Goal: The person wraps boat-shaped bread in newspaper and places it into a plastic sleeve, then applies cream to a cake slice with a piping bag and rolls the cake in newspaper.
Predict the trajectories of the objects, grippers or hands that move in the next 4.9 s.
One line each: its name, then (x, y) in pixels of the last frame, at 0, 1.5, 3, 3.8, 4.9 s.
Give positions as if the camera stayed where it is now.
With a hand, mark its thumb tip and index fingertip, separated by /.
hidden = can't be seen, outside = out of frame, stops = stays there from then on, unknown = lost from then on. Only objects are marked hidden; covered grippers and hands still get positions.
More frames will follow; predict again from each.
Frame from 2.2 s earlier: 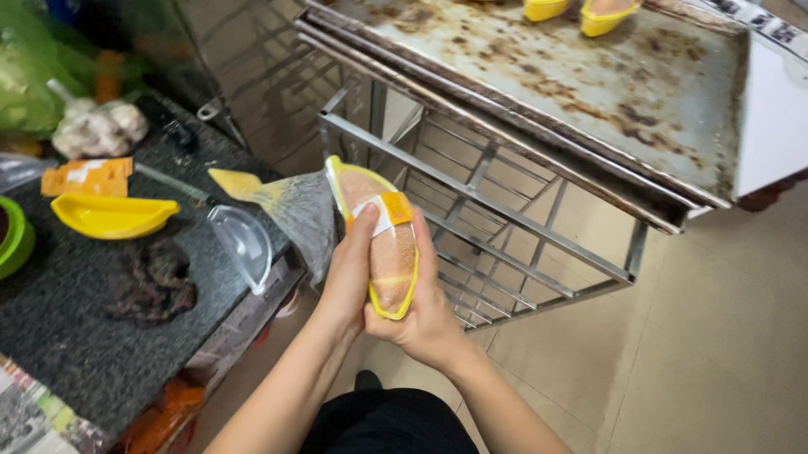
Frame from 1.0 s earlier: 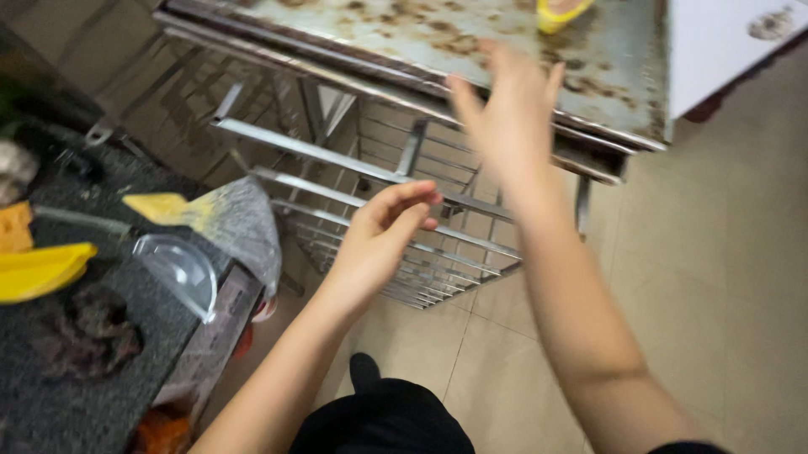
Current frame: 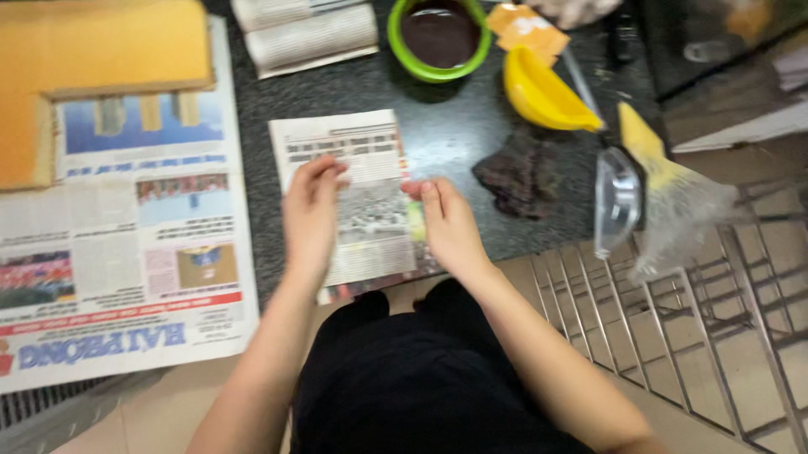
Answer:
small newspaper wrapping sheet: (312, 39) (270, 45) (320, 155) (330, 154) (301, 151)
left hand: (335, 170)/(335, 154) (277, 188)/(270, 177) (259, 150)/(247, 138) (316, 159)/(309, 152) (271, 141)/(271, 128)
right hand: (420, 190)/(406, 188) (283, 61)/(258, 19) (357, 140)/(331, 145) (355, 147)/(334, 150) (309, 168)/(303, 167)

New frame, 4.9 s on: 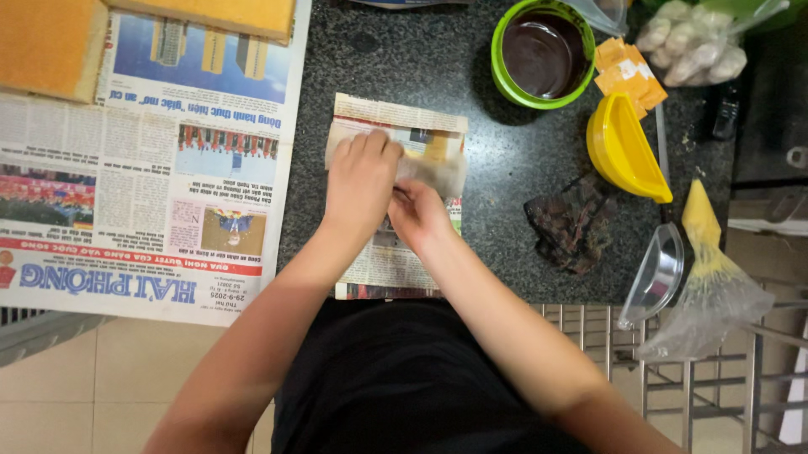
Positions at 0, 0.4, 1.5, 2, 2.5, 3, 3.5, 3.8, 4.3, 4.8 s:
small newspaper wrapping sheet: (396, 158) (401, 184) (397, 175) stops
boat-shaped rolled sponge cake: hidden (399, 175) (399, 175) (399, 175) (399, 175) (399, 175) (399, 175) (390, 182) (383, 202) (382, 227)
yellow banana-shaped plastic tray: (629, 146) (629, 146) (629, 146) (624, 139) (636, 146) (650, 136) (534, 216) (534, 209) stops
dark crumpled cloth: (572, 224) (572, 224) (625, 224) (610, 243) stops
left hand: (389, 170)/(394, 155) (370, 283)/(382, 262) (531, 257)/(535, 250) (570, 266)/(573, 255) (561, 266)/(564, 254) (546, 265)/(551, 252) (418, 234)/(412, 213) (381, 222)/(372, 161) (381, 233)/(380, 189) (373, 241)/(374, 194)
right hand: (401, 181)/(393, 175) (459, 265)/(461, 245) (617, 247)/(616, 231) (644, 172)/(651, 171) (662, 173)/(664, 178) (663, 176)/(678, 181) (533, 261)/(556, 219) (469, 228)/(480, 187) (408, 233)/(407, 192) (395, 258)/(404, 207)

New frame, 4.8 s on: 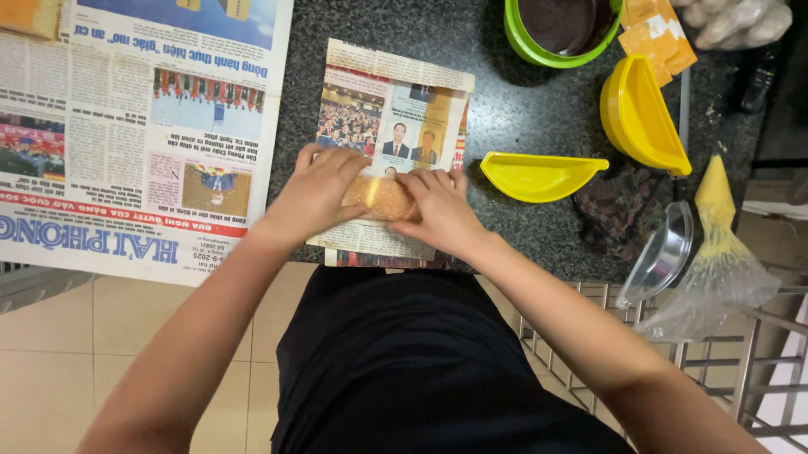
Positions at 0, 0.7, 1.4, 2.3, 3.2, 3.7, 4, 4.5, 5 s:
boat-shaped rolled sponge cake: (379, 197) (469, 207) (519, 187) (517, 185) (511, 187) (502, 189) (513, 191) (509, 187) (535, 184)
yellow banana-shaped plastic tray: (542, 177) (542, 177) (530, 202) (535, 191) (532, 188) (520, 187) (529, 195) (525, 196) (552, 190)
left hand: (365, 211)/(367, 160) (455, 238)/(472, 182) (521, 211)/(543, 173) (583, 218)/(599, 170) (583, 212)/(586, 172) (577, 219)/(585, 180) (561, 224)/(565, 172) (496, 209)/(479, 154) (485, 167)/(486, 172)
right hand: (389, 230)/(400, 175) (497, 239)/(508, 187) (565, 218)/(571, 178) (601, 219)/(609, 174) (606, 211)/(611, 176) (593, 205)/(599, 192) (595, 215)/(602, 186) (585, 207)/(596, 174) (507, 202)/(514, 171)

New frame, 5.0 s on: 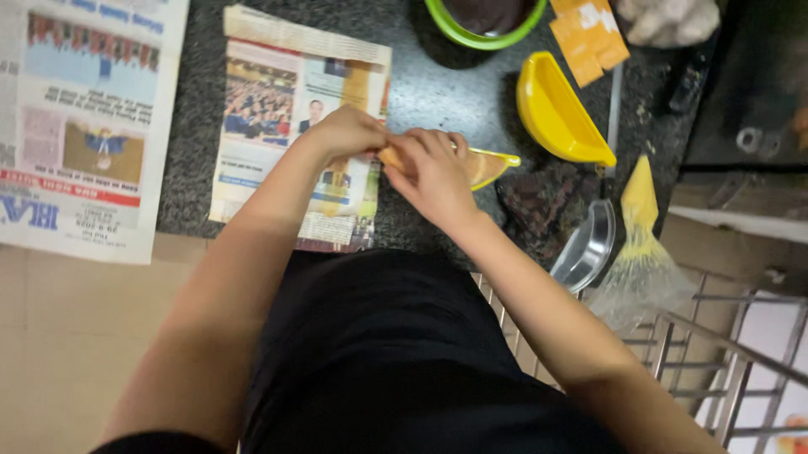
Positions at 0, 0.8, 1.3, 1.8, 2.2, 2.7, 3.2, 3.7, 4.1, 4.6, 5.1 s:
boat-shaped rolled sponge cake: (448, 164) (464, 159) (454, 153) (465, 144) (459, 149) (451, 150) (445, 161) (435, 166) (454, 155) stops
yellow banana-shaped plastic tray: (458, 168) (468, 161) (460, 155) (466, 147) (462, 151) (454, 149) (444, 165) (432, 171) (445, 170) (452, 156) (452, 156)
clear banana-shaped plastic lid: (586, 247) (586, 247) (586, 247) (586, 247) (586, 247) (586, 247) (586, 247) (586, 247) (586, 247) (586, 247) (617, 243)
dark crumpled cloth: (540, 208) (540, 208) (540, 208) (540, 208) (540, 208) (540, 208) (540, 208) (540, 208) (527, 198) (552, 194) (556, 189)
left hand: (383, 141)/(388, 146) (398, 152)/(383, 159) (392, 153)/(383, 158) (395, 152)/(388, 158) (398, 164)/(395, 155) (398, 159)/(391, 147) (402, 162)/(401, 133) (414, 173)/(417, 137) (405, 167)/(419, 123) (518, 256)/(541, 236) (537, 221)/(541, 215)
right hand: (387, 172)/(391, 139) (401, 172)/(404, 157) (408, 186)/(403, 150) (404, 164)/(404, 152) (404, 172)/(403, 157) (418, 180)/(411, 151) (444, 185)/(442, 142) (457, 191)/(468, 153) (542, 195)/(562, 177) (556, 224)/(575, 227) (588, 268)/(589, 268)

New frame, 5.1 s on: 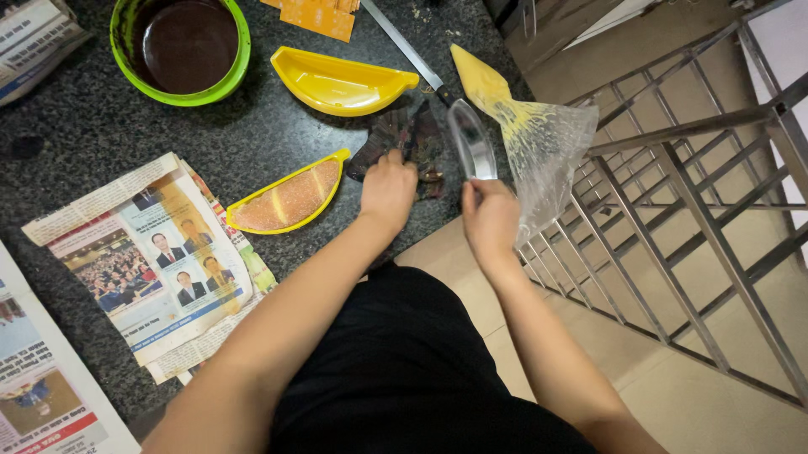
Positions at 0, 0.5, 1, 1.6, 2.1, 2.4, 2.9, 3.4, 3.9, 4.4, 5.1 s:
clear banana-shaped plastic lid: (472, 145) (444, 146) (455, 147) (432, 151) (447, 158) (455, 155) (485, 169) (323, 233) (288, 213) (294, 191) (296, 195)
clear banana-shaped plastic lid: hidden hidden hidden (427, 152) (445, 159) (436, 153) (432, 138) stops
left hand: (405, 184)/(404, 177) (444, 169)/(425, 142) (443, 179)/(435, 149) (428, 165)/(421, 152) (453, 193)/(437, 165) (446, 199)/(441, 166) (441, 187)/(443, 165) (244, 255)/(238, 242) (229, 235)/(214, 220) (242, 220)/(231, 203) (244, 214)/(233, 193)
right hand: (466, 186)/(471, 183) (456, 178)/(450, 177) (460, 173)/(442, 170) (455, 228)/(446, 206) (461, 226)/(460, 219) (510, 193)/(507, 194) (596, 157)/(569, 163) (390, 179)/(381, 192) (321, 182)/(326, 176) (330, 153)/(332, 143) (325, 142)/(325, 159)

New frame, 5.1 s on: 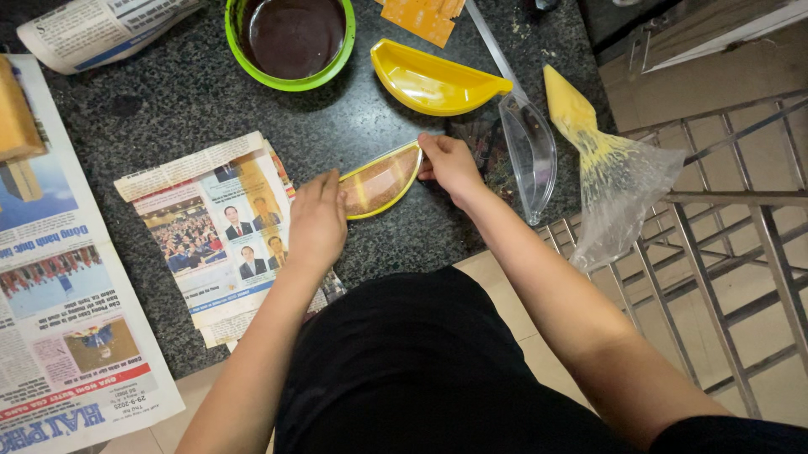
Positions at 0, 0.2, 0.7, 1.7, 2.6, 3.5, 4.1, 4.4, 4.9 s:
boat-shaped rolled sponge cake: (380, 182) (388, 185) (369, 185) (319, 175) (320, 212) (348, 207) (514, 349) (575, 373) outside
yellow banana-shaped plastic tray: (381, 184) (389, 187) (371, 186) (348, 165) (349, 200) (375, 198) (515, 346) (581, 367) outside
clear banana-shaped plastic lid: (380, 180) (388, 183) (372, 179) (314, 174) (316, 216) (350, 212) (533, 375) (607, 402) outside
orange and white label sleeve: hidden hidden hidden hidden (375, 219) (436, 213) (567, 340) (626, 380) outside
left hand: (344, 192)/(335, 170) (368, 206)/(354, 177) (390, 190)/(377, 173) (297, 168)/(341, 153) (295, 213)/(350, 184) (339, 209)/(376, 195) (559, 423)/(518, 325) outside/(579, 322) outside
right hand: (423, 135)/(416, 151) (424, 130)/(417, 146) (432, 58)/(419, 81) (389, 179)/(380, 174) (384, 220)/(368, 218) (465, 194)/(446, 195) (585, 351)/(598, 331) (666, 384)/(687, 335) outside

